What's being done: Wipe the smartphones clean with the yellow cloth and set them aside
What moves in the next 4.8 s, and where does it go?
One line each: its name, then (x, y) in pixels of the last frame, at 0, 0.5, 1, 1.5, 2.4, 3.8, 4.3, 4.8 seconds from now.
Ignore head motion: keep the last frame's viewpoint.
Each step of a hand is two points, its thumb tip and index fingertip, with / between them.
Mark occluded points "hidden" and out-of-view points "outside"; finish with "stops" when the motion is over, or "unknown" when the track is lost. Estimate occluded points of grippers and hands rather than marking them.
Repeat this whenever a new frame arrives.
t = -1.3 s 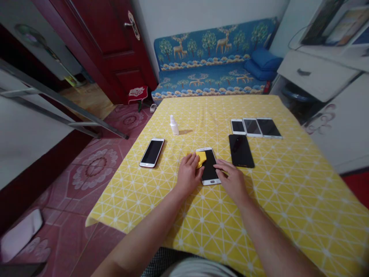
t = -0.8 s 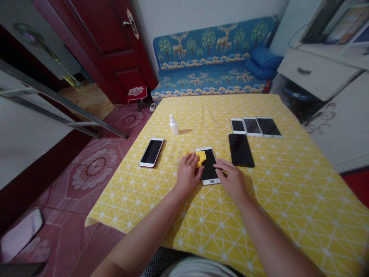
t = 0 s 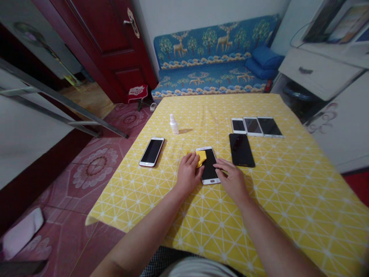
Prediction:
white smartphone with pink back: (209, 165) (209, 165) (209, 165) (209, 165) (209, 163) (210, 158) stops
yellow cleaning cloth: (201, 157) (201, 157) (201, 157) (201, 156) (203, 165) (205, 159) (211, 142) (208, 158)
left hand: (202, 166)/(200, 155) (202, 166)/(201, 156) (203, 166)/(200, 156) (203, 166)/(201, 155) (207, 176)/(205, 164) (204, 167)/(204, 158) (208, 147)/(211, 141) (204, 169)/(210, 159)
right hand: (218, 168)/(212, 165) (218, 168)/(212, 165) (217, 168)/(212, 165) (217, 169)/(211, 166) (217, 166)/(211, 164) (216, 167)/(212, 160) (213, 168)/(211, 161) (211, 172)/(212, 162)

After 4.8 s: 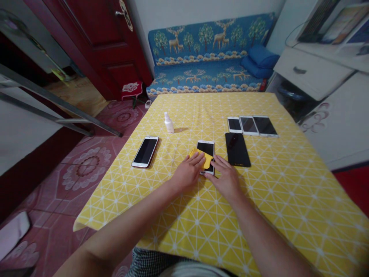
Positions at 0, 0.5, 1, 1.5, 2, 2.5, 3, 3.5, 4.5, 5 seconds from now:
white smartphone with pink back: (206, 157) (205, 156) (208, 164) (204, 154) (202, 158) (201, 159) (201, 158) (202, 170) (202, 164) (203, 164)
yellow cleaning cloth: (204, 158) (205, 166) (213, 143) (208, 162) (203, 173) (199, 172) (196, 159) (197, 168) (188, 160) (189, 161)
left hand: (199, 169)/(206, 159) (201, 177)/(206, 166) (212, 150)/(215, 145) (204, 174)/(212, 164) (194, 186)/(207, 175) (198, 187)/(199, 172) (200, 172)/(199, 158) (190, 182)/(202, 168) (178, 166)/(186, 161) (189, 172)/(189, 164)
right hand: (207, 172)/(208, 162) (210, 173)/(211, 159) (207, 173)/(214, 156) (207, 174)/(213, 156) (212, 175)/(211, 155) (209, 175)/(207, 158) (209, 174)/(204, 165) (204, 178)/(206, 157) (208, 174)/(211, 158) (207, 173)/(211, 160)

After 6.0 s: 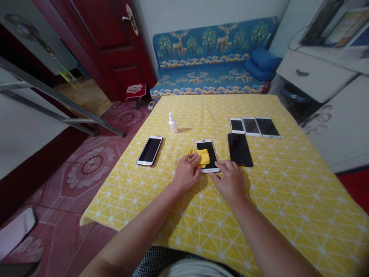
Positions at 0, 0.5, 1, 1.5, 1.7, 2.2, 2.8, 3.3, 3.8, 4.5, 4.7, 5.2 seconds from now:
white smartphone with pink back: (208, 156) (208, 156) (207, 155) (207, 160) (205, 169) (205, 171) (212, 166) (211, 166) (213, 163) (209, 168) (207, 167) (205, 169)
yellow cleaning cloth: (202, 157) (205, 168) (201, 159) (198, 160) (197, 165) (197, 163) (197, 161) (198, 160) (198, 160) (188, 147) (196, 149) (197, 149)
left hand: (199, 167)/(204, 158) (202, 177)/(207, 173) (211, 174)/(203, 159) (200, 173)/(202, 160) (190, 177)/(201, 167) (186, 176)/(200, 165) (187, 167)/(194, 163) (188, 167)/(195, 162) (191, 167)/(196, 162) (189, 151)/(188, 153) (194, 151)/(196, 150) (194, 152)/(198, 149)
right hand: (213, 170)/(212, 164) (216, 171)/(213, 164) (217, 175)/(209, 162) (217, 170)/(211, 160) (207, 176)/(206, 160) (209, 178)/(208, 161) (210, 174)/(214, 158) (210, 175)/(214, 158) (210, 172)/(220, 153) (215, 162)/(200, 173) (213, 159)/(198, 164) (211, 166)/(214, 174)

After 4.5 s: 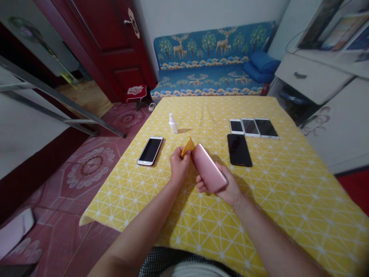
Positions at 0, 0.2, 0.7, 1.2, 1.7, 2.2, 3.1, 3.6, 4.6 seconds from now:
white smartphone with pink back: (209, 168) (207, 166) (205, 169) (204, 166) (219, 154) (227, 150) (202, 170) (206, 169) (219, 154)
yellow cleaning cloth: (188, 147) (196, 148) (197, 149) (202, 153) (212, 162) (215, 163) (202, 151) (210, 156) (222, 170)
left hand: (189, 151)/(188, 153) (194, 151)/(196, 150) (194, 152)/(198, 149) (192, 159)/(202, 150) (201, 168)/(212, 161) (204, 171)/(216, 161) (195, 158)/(202, 148) (203, 165)/(212, 155) (212, 178)/(225, 172)
right hand: (215, 161)/(199, 172) (212, 159)/(198, 164) (211, 166)/(213, 173) (209, 164)/(213, 172) (222, 157)/(222, 166) (231, 154)/(229, 162) (206, 170)/(212, 177) (209, 166)/(210, 172) (225, 158)/(230, 166)

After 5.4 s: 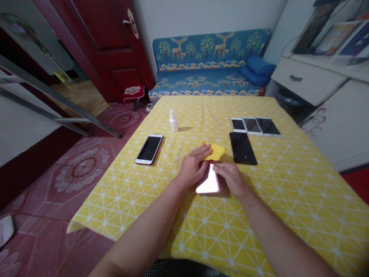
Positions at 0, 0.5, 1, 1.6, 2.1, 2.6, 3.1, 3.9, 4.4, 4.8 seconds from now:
white smartphone with pink back: (208, 173) (209, 174) (208, 175) (214, 162) (228, 151) (235, 147) (231, 155) (228, 153) (229, 154) (222, 153)
yellow cleaning cloth: (214, 152) (219, 158) (212, 149) (205, 145) (219, 154) (218, 151) (211, 148) (209, 148) (208, 146) (202, 142)
left hand: (206, 160)/(216, 150) (211, 163)/(222, 158) (206, 156)/(214, 151) (202, 153)/(207, 146) (213, 162)/(219, 155) (213, 162)/(217, 151) (218, 165)/(212, 145) (218, 163)/(209, 141) (211, 157)/(205, 141) (199, 150)/(199, 141)
right hand: (211, 167)/(213, 174) (213, 166)/(214, 169) (210, 167)/(214, 176) (220, 160)/(221, 168) (232, 153)/(231, 160) (234, 152)/(233, 154) (218, 161)/(219, 153) (242, 152)/(229, 152) (246, 151)/(244, 152) (235, 157)/(236, 154)

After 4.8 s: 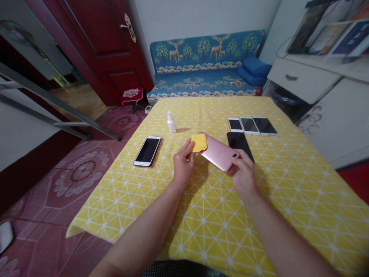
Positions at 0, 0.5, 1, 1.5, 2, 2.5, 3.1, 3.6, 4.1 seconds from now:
white smartphone with pink back: (219, 153) (213, 148) (217, 140) (208, 151) (201, 159) (198, 155) (211, 152) (249, 151) (254, 153)
yellow cleaning cloth: (199, 142) (209, 146) (217, 150) (198, 142) (186, 145) (183, 145) (190, 144) (196, 148) (196, 148)
left hand: (196, 151)/(196, 142) (204, 157)/(208, 146) (213, 162)/(215, 149) (208, 153)/(203, 142) (200, 151)/(198, 154) (194, 150)/(190, 152) (192, 144)/(191, 153) (196, 147)/(193, 150) (195, 147)/(193, 149)
right hand: (231, 157)/(232, 154) (216, 163)/(223, 156) (220, 159)/(228, 152) (211, 173)/(215, 163) (211, 177)/(203, 167) (209, 168)/(210, 152) (219, 158)/(218, 154) (255, 154)/(256, 151) (269, 158)/(267, 155)

